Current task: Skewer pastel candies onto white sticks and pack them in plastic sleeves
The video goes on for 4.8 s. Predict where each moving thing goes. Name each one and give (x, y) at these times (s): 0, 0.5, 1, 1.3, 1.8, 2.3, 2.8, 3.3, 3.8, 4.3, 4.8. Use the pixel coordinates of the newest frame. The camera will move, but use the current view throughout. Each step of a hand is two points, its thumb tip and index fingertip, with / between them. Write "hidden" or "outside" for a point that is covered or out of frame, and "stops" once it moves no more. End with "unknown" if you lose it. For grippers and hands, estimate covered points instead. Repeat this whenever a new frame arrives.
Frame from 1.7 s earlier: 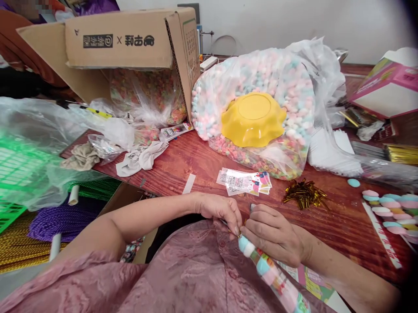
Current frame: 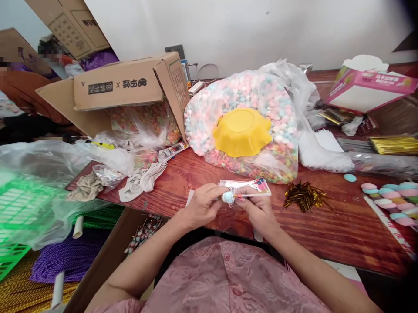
wrapped pastel candy skewer: (229, 197) (162, 238) hidden hidden hidden hidden hidden hidden hidden hidden hidden
gold twist tie: (238, 197) (172, 244) hidden hidden hidden hidden hidden hidden hidden hidden hidden
pastel candy skewer: hidden hidden hidden hidden hidden hidden (277, 192) (275, 199) (291, 215) (288, 217) (282, 216)
left hand: (224, 200)/(231, 195) (168, 234)/(176, 232) (240, 205)/(246, 201) (243, 198)/(245, 199) (244, 195)/(245, 197) (237, 190)/(237, 195) stops
right hand: (235, 199)/(236, 204) (208, 234)/(206, 228) (384, 220)/(376, 217) outside unknown

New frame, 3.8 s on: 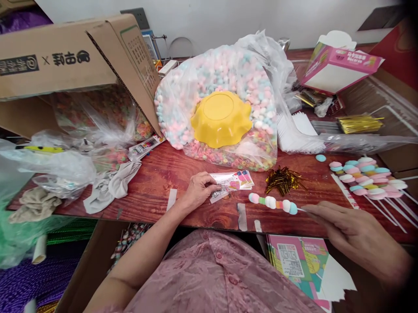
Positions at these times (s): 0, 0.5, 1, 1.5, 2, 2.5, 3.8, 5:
pastel candy skewer: (272, 203) (269, 206) (264, 206) (256, 190) (240, 192) (232, 193) (222, 204) (215, 213)
printed clear plastic sleeve: (220, 193) (220, 194) (219, 193) (219, 194) (218, 195) (219, 192) (222, 204) (213, 215)
left hand: (220, 186)/(217, 188) (220, 186)/(217, 189) (219, 186)/(217, 189) (218, 187)/(217, 188) (220, 189)/(218, 191) (220, 196)/(221, 192) (226, 209)/(221, 207) (226, 189)/(221, 201)
right hand: (312, 212)/(302, 206) (295, 215)/(296, 222) (300, 208)/(291, 216) (304, 208)/(283, 201) (279, 205)/(261, 198) (273, 202)/(257, 198) (240, 204)/(233, 209) (227, 193)/(228, 196)

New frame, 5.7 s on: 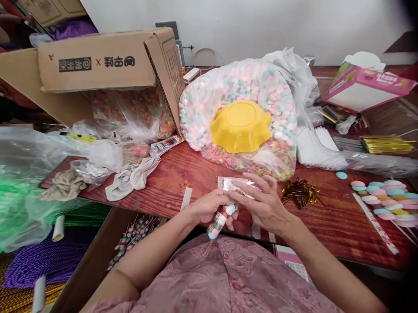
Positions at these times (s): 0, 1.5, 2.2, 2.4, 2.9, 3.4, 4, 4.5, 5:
pastel candy skewer: (221, 219) (228, 232) (221, 239) (214, 244) (209, 240) (208, 239) (234, 230) (220, 232) (208, 217)
printed clear plastic sleeve: (219, 221) (228, 232) (220, 240) (213, 245) (208, 242) (207, 241) (233, 231) (219, 234) (208, 218)
gold twist tie: hidden hidden hidden hidden hidden hidden hidden (238, 218) (224, 210)
pastel candy skewer: hidden hidden hidden (390, 207) (336, 200) stops
left hand: (238, 203)/(236, 211) (240, 224)/(236, 231) (235, 228)/(232, 230) (229, 229)/(226, 233) (223, 223)/(220, 224) (221, 224)/(219, 226) (249, 223)/(250, 222) (239, 221)/(239, 219) (218, 206)/(222, 205)
right hand: (246, 198)/(231, 193) (314, 204)/(307, 202) (413, 227)/(404, 229) outside/(407, 226) (361, 218)/(355, 211) (309, 200)/(303, 198) (274, 211)/(266, 212) (240, 221)/(237, 222) (225, 216)/(228, 214)

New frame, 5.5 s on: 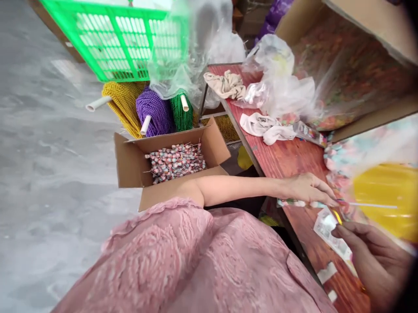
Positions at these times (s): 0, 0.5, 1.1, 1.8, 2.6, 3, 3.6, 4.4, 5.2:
pastel candy skewer: (299, 203) (294, 215) (306, 229) (304, 234) (335, 250) (343, 253) (340, 251) (334, 257) (378, 239)
printed clear plastic sleeve: (298, 203) (293, 215) (306, 229) (302, 233) (335, 250) (343, 253) (340, 251) (333, 255) (379, 237)
gold twist tie: (338, 217) (331, 209) (326, 222) (339, 238) (358, 247) (361, 245) (359, 243) (364, 280) (379, 259)
left hand: (341, 208)/(337, 210) (325, 221)/(324, 223) (323, 234)/(319, 237) (339, 250)/(331, 249) (374, 265)/(345, 254) (371, 262)/(347, 256) (371, 264)/(346, 259) (367, 298)/(341, 275) (407, 283)/(385, 275)
right hand: (337, 228)/(337, 229) (331, 225)/(329, 218) (325, 235)/(320, 227) (339, 250)/(331, 241) (354, 259)/(355, 247) (362, 263)/(354, 261) (351, 258)/(342, 259) (375, 306)/(355, 290) (389, 268)/(373, 266)

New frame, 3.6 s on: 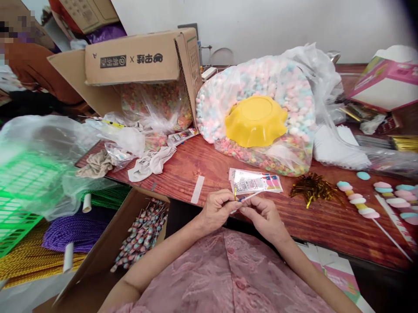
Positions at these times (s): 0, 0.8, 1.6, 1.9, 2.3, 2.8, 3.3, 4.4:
pastel candy skewer: (232, 211) (222, 228) (233, 184) (236, 170) (227, 196) (156, 217) hidden hidden
printed clear plastic sleeve: (232, 211) (221, 228) (232, 182) (235, 168) (227, 197) (155, 216) hidden hidden
gold twist tie: (236, 192) (248, 221) (242, 197) (240, 189) (230, 175) (165, 218) hidden hidden
pastel candy skewer: (357, 200) (357, 200) (357, 200) (357, 200) (357, 200) (357, 200) (357, 200) (318, 195)
left hand: (243, 204)/(239, 211) (251, 237)/(240, 231) (249, 204)/(244, 208) (246, 182)/(251, 189) (234, 183)/(236, 168) (154, 221)/(161, 218) (262, 196)/(264, 192) (255, 182)/(252, 186)
right hand: (240, 208)/(241, 213) (258, 236)/(245, 238) (254, 192)/(252, 199) (243, 184)/(246, 190) (238, 181)/(235, 187) (216, 214)/(212, 215) (348, 213)/(343, 209) (340, 218)/(339, 213)

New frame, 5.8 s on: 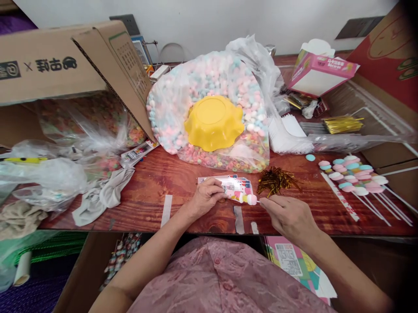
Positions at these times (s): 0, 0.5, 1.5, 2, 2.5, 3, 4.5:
pastel candy skewer: (239, 197) (235, 196) (233, 204) (210, 217) (209, 198) (215, 213) (199, 222)
printed clear plastic sleeve: (230, 192) (232, 194) (233, 206) (210, 220) (207, 202) (211, 218) (199, 224)
left hand: (227, 196)/(226, 197) (235, 208)/(229, 193) (242, 206)/(236, 209) (223, 207)/(221, 215) (211, 189)/(212, 192) (215, 200)/(219, 204) (218, 210)/(213, 219)
right hand: (272, 204)/(262, 205) (266, 203)/(256, 201) (248, 200)/(242, 208) (238, 195)/(228, 194) (221, 192)/(220, 188) (219, 195)/(213, 194) (223, 211)/(215, 206)

